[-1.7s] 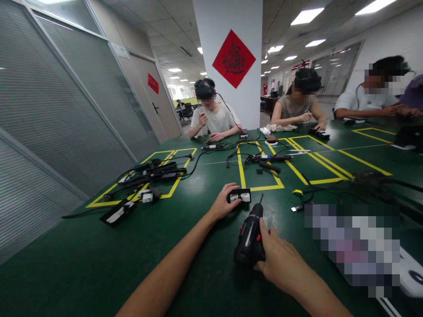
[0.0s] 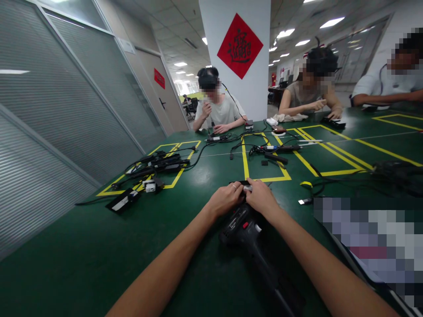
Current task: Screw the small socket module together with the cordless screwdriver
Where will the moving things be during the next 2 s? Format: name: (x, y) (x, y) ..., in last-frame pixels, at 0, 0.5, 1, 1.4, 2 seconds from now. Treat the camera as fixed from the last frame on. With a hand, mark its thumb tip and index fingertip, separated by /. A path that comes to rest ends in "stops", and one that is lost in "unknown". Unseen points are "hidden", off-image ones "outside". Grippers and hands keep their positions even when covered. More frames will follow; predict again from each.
left hand: (243, 197)/(244, 191) (243, 197)/(246, 192) (236, 194)/(242, 184) (234, 191)/(237, 181) (239, 195)/(242, 184)
right hand: (244, 188)/(248, 179) (244, 188)/(247, 180) (244, 188)/(247, 180) (244, 188)/(247, 180) (240, 186)/(237, 183)

